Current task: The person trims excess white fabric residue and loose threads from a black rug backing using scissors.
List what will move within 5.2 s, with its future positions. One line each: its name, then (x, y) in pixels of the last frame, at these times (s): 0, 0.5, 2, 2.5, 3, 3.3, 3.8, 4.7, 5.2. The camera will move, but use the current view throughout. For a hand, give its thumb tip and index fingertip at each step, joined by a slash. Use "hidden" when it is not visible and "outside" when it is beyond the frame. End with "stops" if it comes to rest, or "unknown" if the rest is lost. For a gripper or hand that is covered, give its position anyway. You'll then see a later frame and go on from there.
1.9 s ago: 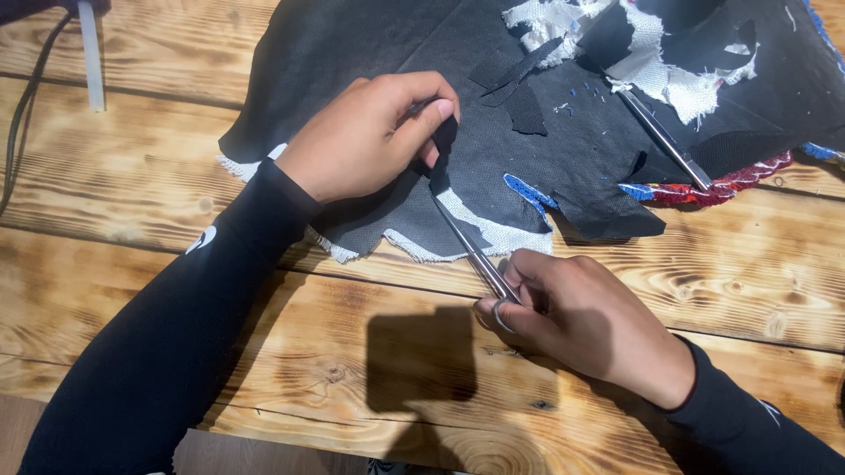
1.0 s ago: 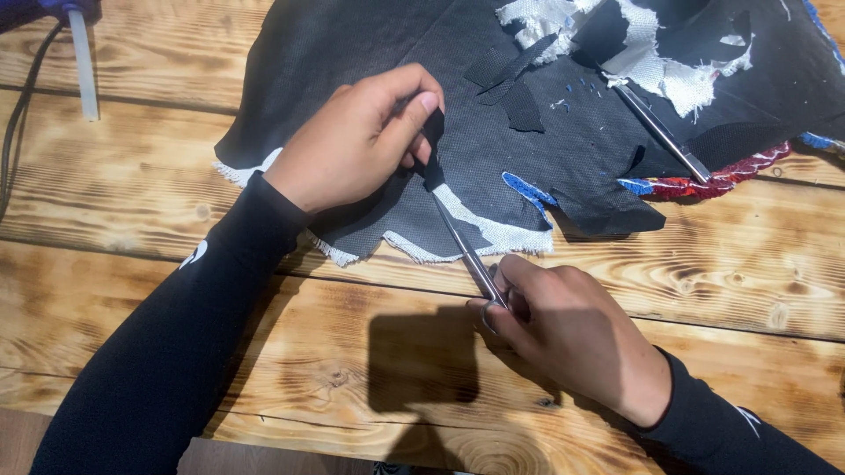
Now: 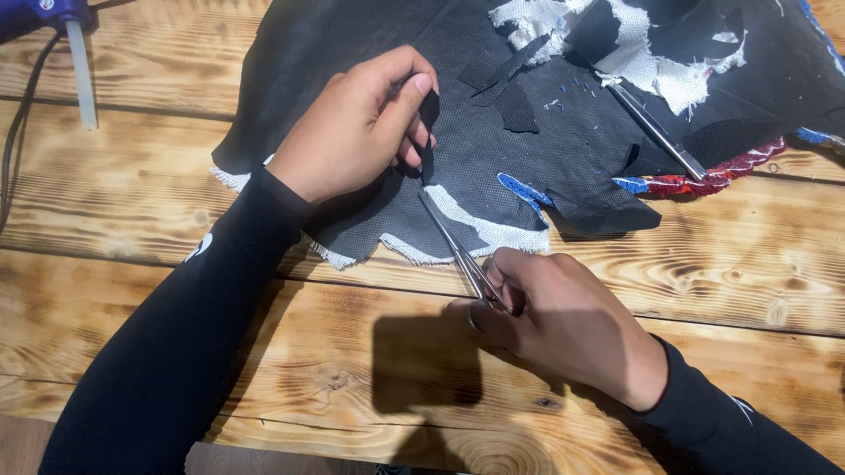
small silver scissors: (461, 255) (462, 250) (458, 244) (464, 234) (478, 240) (469, 249) stops
narrow black fabric strip: (428, 121) (426, 117) (432, 111) (424, 108) (417, 114) (392, 110) (414, 117) (418, 103) (418, 103)
left hand: (428, 84)/(438, 97) (426, 76)/(435, 91) (433, 69)/(439, 84) (422, 70)/(428, 83) (407, 101)/(403, 93) (382, 96)/(376, 96) (381, 114)/(385, 90) (412, 170)/(430, 160) (411, 161)/(431, 157)
right hand: (465, 313)/(512, 304) (465, 294)/(497, 292) (448, 296)/(507, 286) (473, 266)/(494, 285) (505, 290)/(542, 298) (490, 302)/(538, 295) (501, 309)/(530, 289) (490, 296)/(518, 267) (482, 298)/(515, 271)

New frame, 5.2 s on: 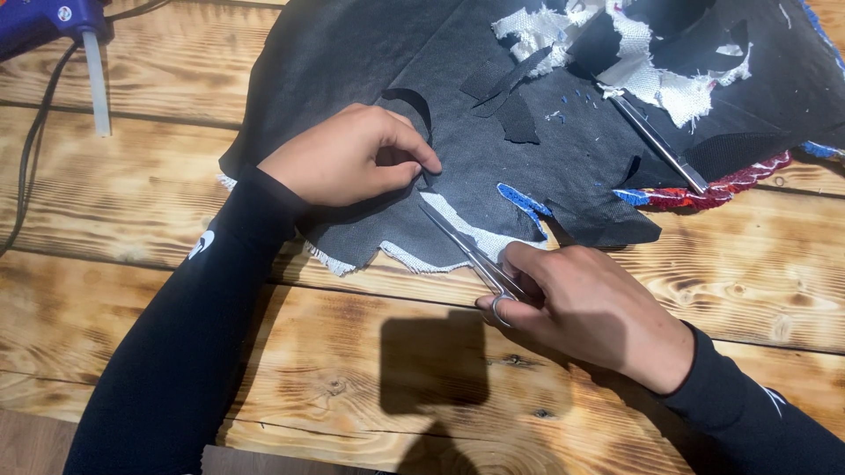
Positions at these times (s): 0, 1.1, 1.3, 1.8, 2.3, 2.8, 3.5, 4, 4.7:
small silver scissors: (474, 255) (465, 253) (464, 256) (463, 247) (459, 247) (466, 245) (464, 240) (457, 238) (452, 232)
left hand: (417, 172)/(437, 169) (417, 172)/(436, 166) (417, 174)/(436, 168) (419, 174)/(438, 168) (420, 173)/(439, 167) (422, 168)/(443, 163) (420, 163)/(441, 158) (421, 163)/(442, 157) (395, 116)/(417, 107)
right hand: (485, 307)/(518, 281) (482, 300)/(501, 287) (469, 312)/(504, 288) (481, 295)/(504, 282) (463, 300)/(500, 282) (478, 296)/(510, 274) (480, 287)/(507, 271) (469, 284)/(498, 264) (465, 282)/(494, 261)

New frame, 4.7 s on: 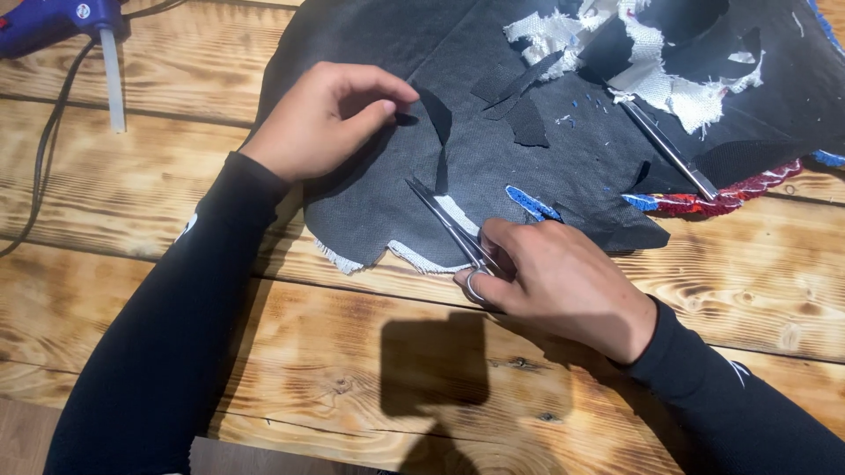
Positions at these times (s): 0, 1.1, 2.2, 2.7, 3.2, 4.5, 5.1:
left hand: (396, 113)/(418, 104) (378, 178)/(394, 158) (368, 183)/(391, 176) (358, 171)/(388, 172) (361, 165)/(391, 171) (370, 167)/(394, 165) (368, 167)/(398, 162)
right hand: (465, 279)/(494, 258) (456, 284)/(490, 261) (450, 286)/(500, 287) (457, 280)/(493, 287) (450, 300)/(506, 300) (444, 282)/(500, 284) (447, 278)/(493, 276)

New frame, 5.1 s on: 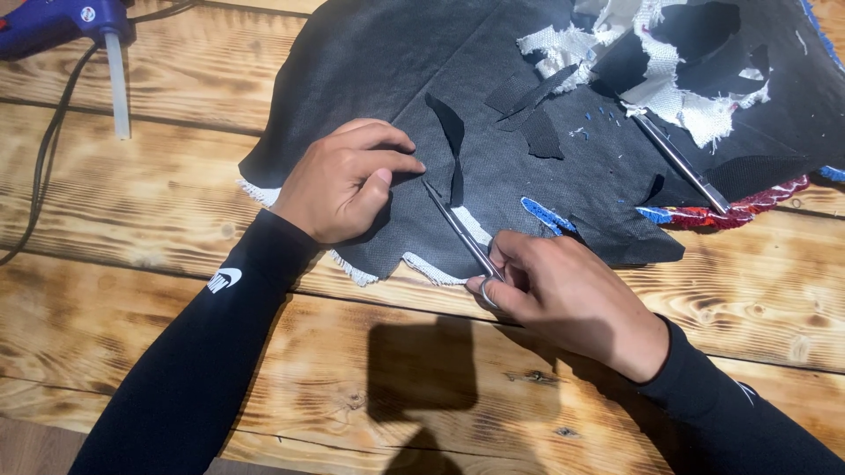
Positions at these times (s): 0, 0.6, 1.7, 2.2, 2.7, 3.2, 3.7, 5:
small silver scissors: (466, 236) (462, 233) (460, 238) (456, 234) (457, 230) (456, 228) (456, 227) (458, 212)
narrow black fabric strip: (454, 139) (454, 139) (454, 139) (454, 139) (454, 139) (454, 139) (454, 139) (475, 139)
left hand: (384, 174)/(412, 168) (381, 170)/(408, 165) (382, 166)/(410, 167) (382, 166)/(412, 166) (383, 164)/(412, 168) (383, 163)/(412, 166) (381, 161)/(409, 163) (369, 150)/(395, 153)
right hand: (463, 287)/(508, 286) (460, 284)/(504, 281) (465, 290)/(513, 293) (453, 289)/(493, 283) (451, 281)/(499, 281) (455, 280)/(496, 283) (454, 281)/(501, 280) (459, 263)/(514, 253)

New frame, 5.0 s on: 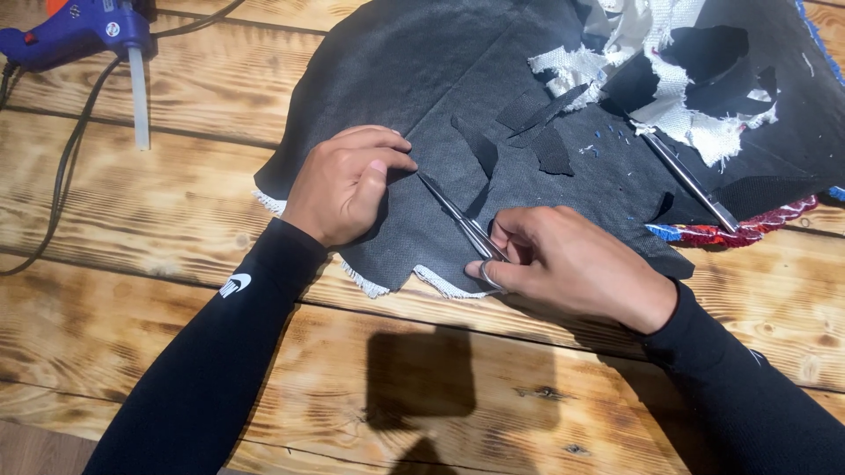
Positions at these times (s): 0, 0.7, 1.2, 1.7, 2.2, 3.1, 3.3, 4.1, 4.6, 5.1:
small silver scissors: (466, 224) (465, 221) (461, 216) (455, 214) (511, 217) (534, 252) (531, 248) (526, 245) (520, 241) (517, 243)
narrow black fabric strip: (485, 154) (501, 164) (506, 160) (506, 160) (506, 160) (495, 170) stops
left hand: (380, 163)/(405, 166) (376, 159)/(400, 164) (375, 161)/(402, 162) (376, 159)/(403, 158) (422, 199)/(424, 173) (475, 210)/(465, 207) (474, 206)/(467, 203) (473, 197)/(472, 191) (475, 194)/(474, 191) (476, 188)/(477, 184)
right hand: (467, 275)/(521, 266) (468, 270)/(520, 260) (472, 264)/(519, 256) (467, 261)/(501, 250) (516, 271)/(575, 270) (576, 301)/(591, 260) (579, 297)/(587, 255) (556, 295)/(581, 259) (549, 286)/(565, 258) (550, 291)/(557, 244)

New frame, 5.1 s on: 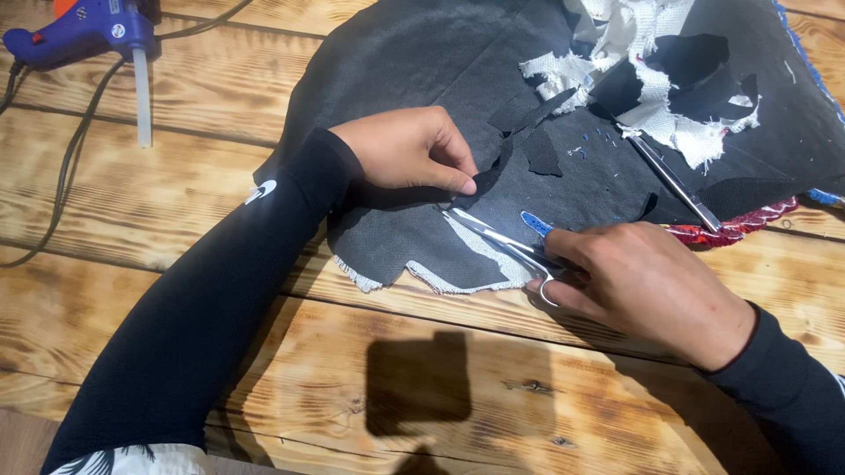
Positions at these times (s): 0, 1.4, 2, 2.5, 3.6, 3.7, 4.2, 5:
small silver scissors: (508, 245) (492, 251) (493, 253) (492, 254) (489, 251) (489, 251) (487, 250) (483, 245)
narrow black fabric strip: (487, 177) (473, 146) stops
left hand: (470, 193)/(470, 189) (429, 211)/(436, 196) (447, 210)/(441, 199) (448, 206)/(435, 200) (445, 208)/(441, 203) (445, 207)/(441, 202) (437, 209)/(435, 197) (422, 190)/(427, 180)
right hand: (540, 291)/(547, 247) (511, 299)/(542, 276) (514, 304)/(546, 284) (518, 306)/(547, 284) (517, 299)/(528, 272) (520, 299)/(530, 275) (505, 301)/(534, 280) (509, 297)/(531, 274)

